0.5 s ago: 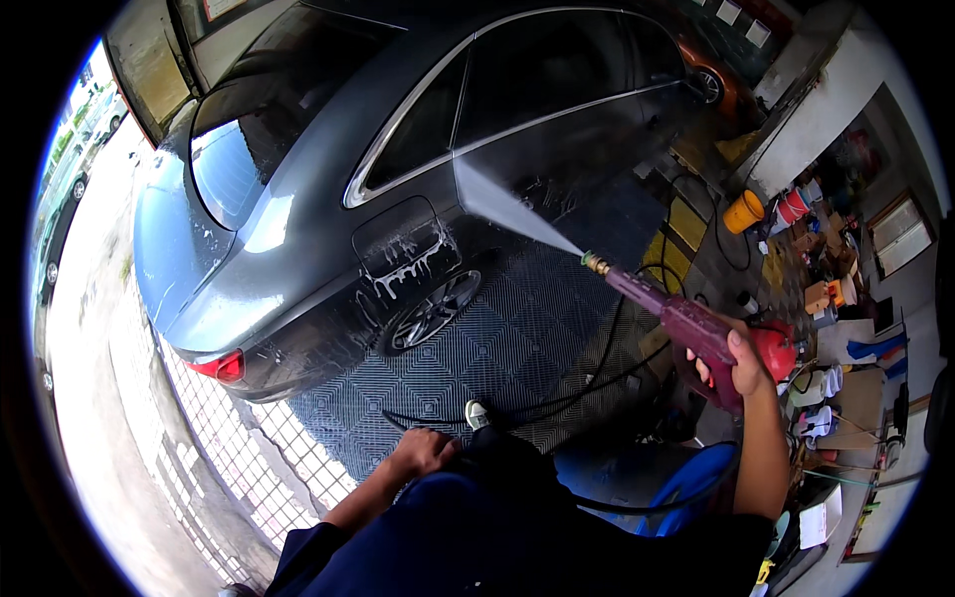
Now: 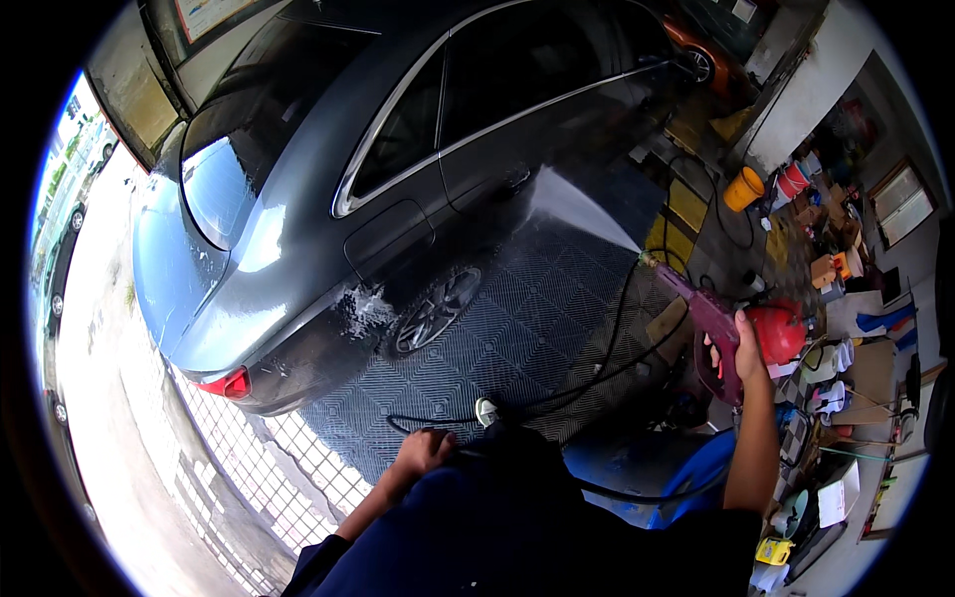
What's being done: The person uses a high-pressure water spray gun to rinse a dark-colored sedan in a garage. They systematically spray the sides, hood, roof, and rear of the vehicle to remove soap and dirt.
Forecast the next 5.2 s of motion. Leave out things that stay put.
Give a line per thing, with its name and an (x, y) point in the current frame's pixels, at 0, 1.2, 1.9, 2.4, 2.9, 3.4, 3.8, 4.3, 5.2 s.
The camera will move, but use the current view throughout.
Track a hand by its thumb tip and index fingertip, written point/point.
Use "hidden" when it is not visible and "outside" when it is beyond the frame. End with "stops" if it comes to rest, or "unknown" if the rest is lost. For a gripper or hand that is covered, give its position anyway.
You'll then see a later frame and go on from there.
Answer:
purple high-pressure spray gun: (712, 322) (664, 382) (734, 325) (727, 358) (775, 376) (754, 373) (792, 243) (612, 307) (516, 345)
black pressure hose: (463, 445) (422, 420) (418, 433) (458, 439) (455, 446) (486, 421) (489, 424) (423, 458) (365, 521)
left hand: (454, 436)/(446, 448) (409, 407)/(412, 414) (407, 418)/(402, 428) (468, 417)/(453, 430) (452, 436)/(460, 432) (478, 418)/(480, 413) (481, 410)/(471, 417) (405, 453)/(408, 465) (342, 513)/(348, 514)
right hand: (743, 309)/(712, 338) (677, 372)/(662, 385) (752, 330)/(735, 342) (783, 366)/(736, 363) (812, 390)/(783, 392) (800, 373)/(759, 381) (849, 285)/(803, 274) (740, 328)/(659, 298) (633, 358)/(578, 313)

